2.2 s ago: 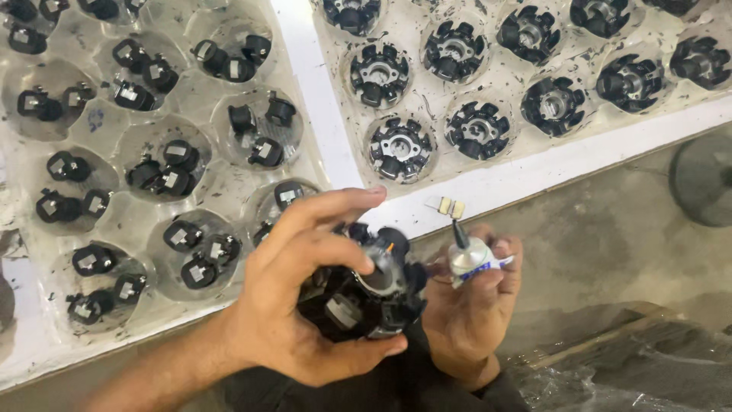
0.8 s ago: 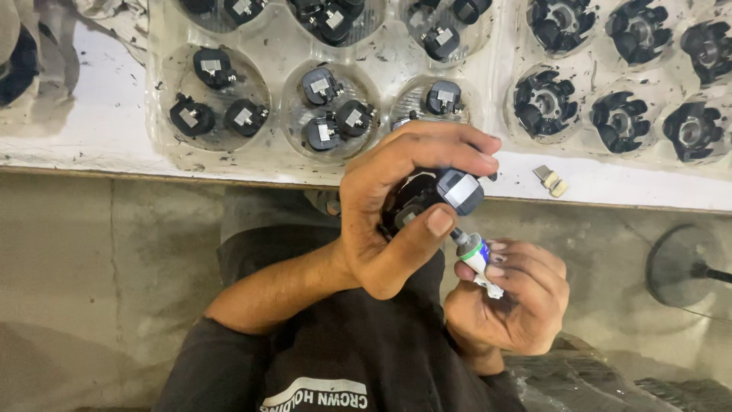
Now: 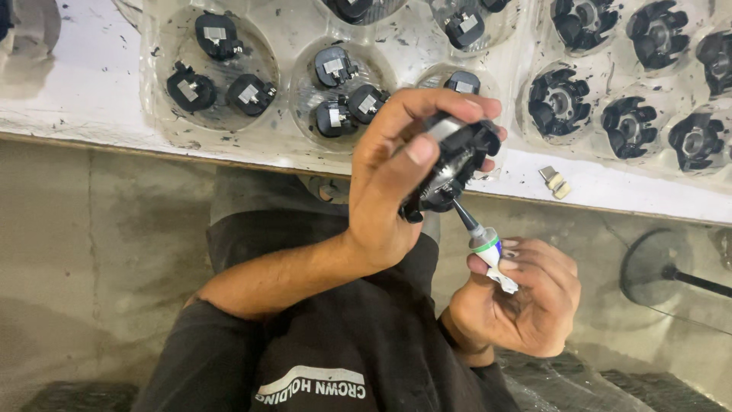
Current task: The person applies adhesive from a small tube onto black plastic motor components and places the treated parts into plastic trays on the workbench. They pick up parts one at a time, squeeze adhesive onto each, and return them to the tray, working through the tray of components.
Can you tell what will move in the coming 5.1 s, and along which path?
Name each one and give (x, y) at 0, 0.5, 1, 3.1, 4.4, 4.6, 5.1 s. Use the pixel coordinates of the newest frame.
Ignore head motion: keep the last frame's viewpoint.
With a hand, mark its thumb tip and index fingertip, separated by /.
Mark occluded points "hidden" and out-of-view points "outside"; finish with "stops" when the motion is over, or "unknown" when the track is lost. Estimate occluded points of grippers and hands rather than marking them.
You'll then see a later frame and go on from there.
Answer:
small adhesive tube with nozzle: (487, 246) (502, 243) (493, 236) (537, 180) (494, 257) (489, 250) (491, 252)
black stator with metal ring: hidden hidden hidden (698, 17) (488, 181) (482, 187) (477, 182)
left hand: (425, 144)/(460, 123) (398, 133)/(449, 126) (399, 122)/(451, 117) outside/(685, 1) (496, 195)/(520, 157) (495, 204)/(518, 162) (486, 185)/(510, 158)
right hand: (480, 239)/(513, 260) (497, 239)/(529, 263) (485, 229)/(518, 251) (519, 176)/(542, 193) (493, 248)/(517, 270) stops

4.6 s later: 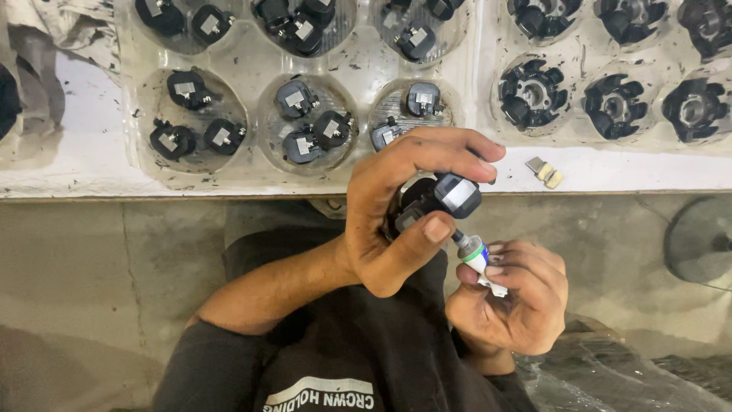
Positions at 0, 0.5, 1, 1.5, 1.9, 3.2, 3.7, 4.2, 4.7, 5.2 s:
small adhesive tube with nozzle: (474, 254) (476, 256) (492, 259) (481, 252) (480, 253) (501, 173) (484, 175) (490, 164) (543, 234) (462, 215)
black stator with metal ring: (432, 203) (431, 196) (419, 187) (419, 188) (427, 189) hidden hidden hidden hidden hidden
black stator with metal ring: hidden hidden hidden hidden hidden hidden hidden outside (537, 147) (431, 154)
left hand: (444, 219)/(467, 173) (437, 200)/(461, 169) (365, 163)/(417, 134) (377, 159)/(425, 137) (388, 145)/(442, 147) unknown
right hand: (475, 250)/(499, 267) (478, 249)/(499, 269) (485, 259)/(521, 278) (474, 243)/(507, 264) (475, 242)/(508, 263) (484, 172)/(513, 185) (468, 178)/(494, 187) (471, 166)/(497, 178) (535, 246)/(550, 244) (470, 237)/(482, 206)

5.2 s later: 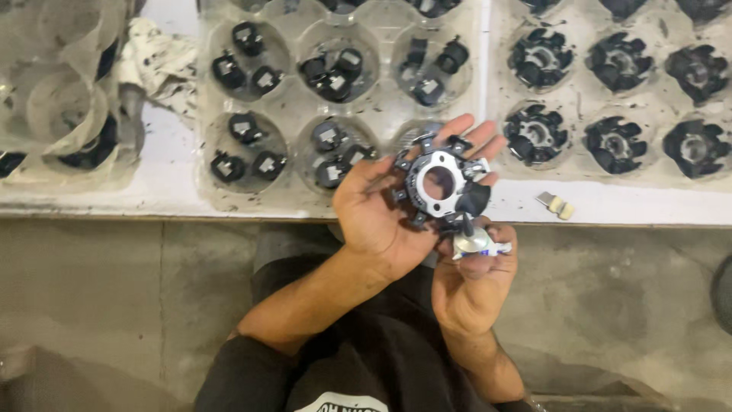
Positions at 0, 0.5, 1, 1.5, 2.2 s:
small adhesive tube with nozzle: (474, 243) (459, 259) (439, 292) (436, 280) (434, 275)
black stator with metal ring: (440, 183) (400, 187) (374, 231) (377, 226) (367, 210)
left hand: (381, 151)/(467, 114) (338, 150)/(407, 117) (352, 233)/(391, 206) (357, 220)/(394, 200) (330, 192)/(363, 177)
right hand: (481, 263)/(493, 235) (451, 273)/(483, 267) (421, 291)/(458, 298) (439, 273)/(452, 289) (426, 269)/(457, 281)

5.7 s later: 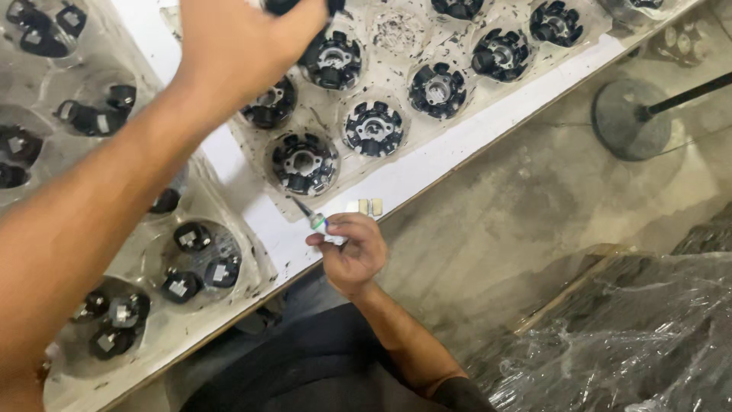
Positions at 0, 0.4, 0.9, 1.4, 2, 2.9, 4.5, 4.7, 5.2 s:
small adhesive tube with nozzle: (321, 225) (305, 297) (266, 375) (259, 374) (262, 367) (264, 357) (420, 261) (418, 256) (424, 250)
black stator with metal ring: hidden (127, 320) (129, 381) (126, 410) (130, 387) (181, 341) hidden hidden (406, 37)
right hand: (320, 234)/(334, 230) (305, 308)/(325, 298) (259, 382)/(285, 371) (252, 372)/(274, 369) (260, 358)/(271, 370) (254, 358)/(283, 355) (417, 267)/(437, 257) (418, 263)/(432, 252) (426, 252)/(436, 246)

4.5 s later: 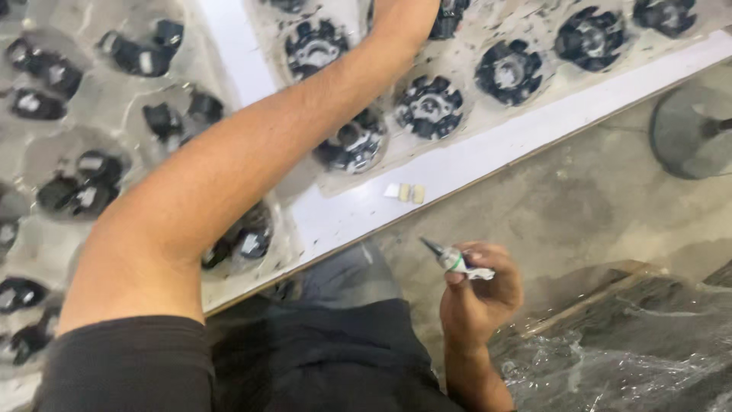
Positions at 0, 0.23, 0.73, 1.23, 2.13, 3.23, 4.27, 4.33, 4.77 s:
small adhesive tube with nozzle: (454, 261) (451, 255) (457, 247) (477, 222) (375, 303) (337, 336) (333, 353) (333, 356) (328, 347)
black stator with metal ring: hidden hidden hidden hidden (266, 252) (261, 287) (197, 344) (197, 352) (218, 347)
right hand: (450, 267)/(473, 260) (451, 261)/(467, 253) (459, 250)/(470, 245) (464, 238)/(485, 213) (367, 314)/(396, 304) (326, 323)/(346, 343) (324, 342)/(347, 366) (326, 342)/(345, 367) (325, 332)/(338, 357)

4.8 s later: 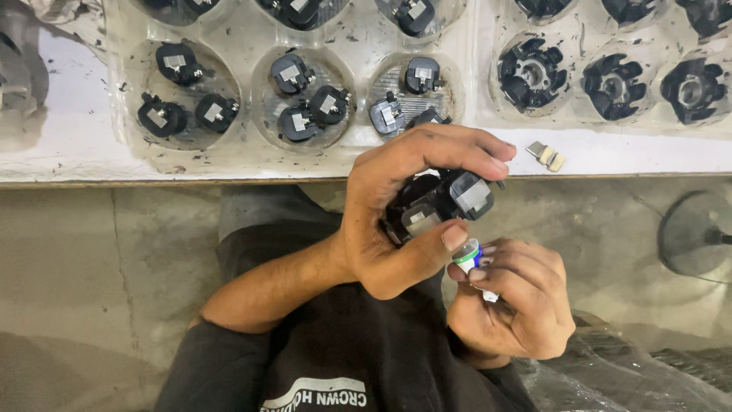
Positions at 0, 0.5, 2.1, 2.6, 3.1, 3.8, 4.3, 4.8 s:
small adhesive tube with nozzle: (469, 257) (466, 260) (508, 223) (519, 237) (566, 251) (502, 292) (481, 263) (477, 262)
black stator with metal ring: (437, 204) (435, 187) hidden hidden hidden hidden hidden hidden
black stator with metal ring: (692, 90) (692, 90) (692, 90) (692, 90) (609, 173) (421, 178) (429, 184) (428, 187)
left hand: (454, 227)/(477, 174) (447, 205)/(466, 161) unknown
right hand: (464, 244)/(484, 269) (458, 247)/(480, 270) (499, 224)/(518, 232) (506, 242)/(531, 246) (573, 268)/(596, 250) (484, 288)/(512, 306) (457, 265)/(492, 272) (455, 261)/(489, 271)

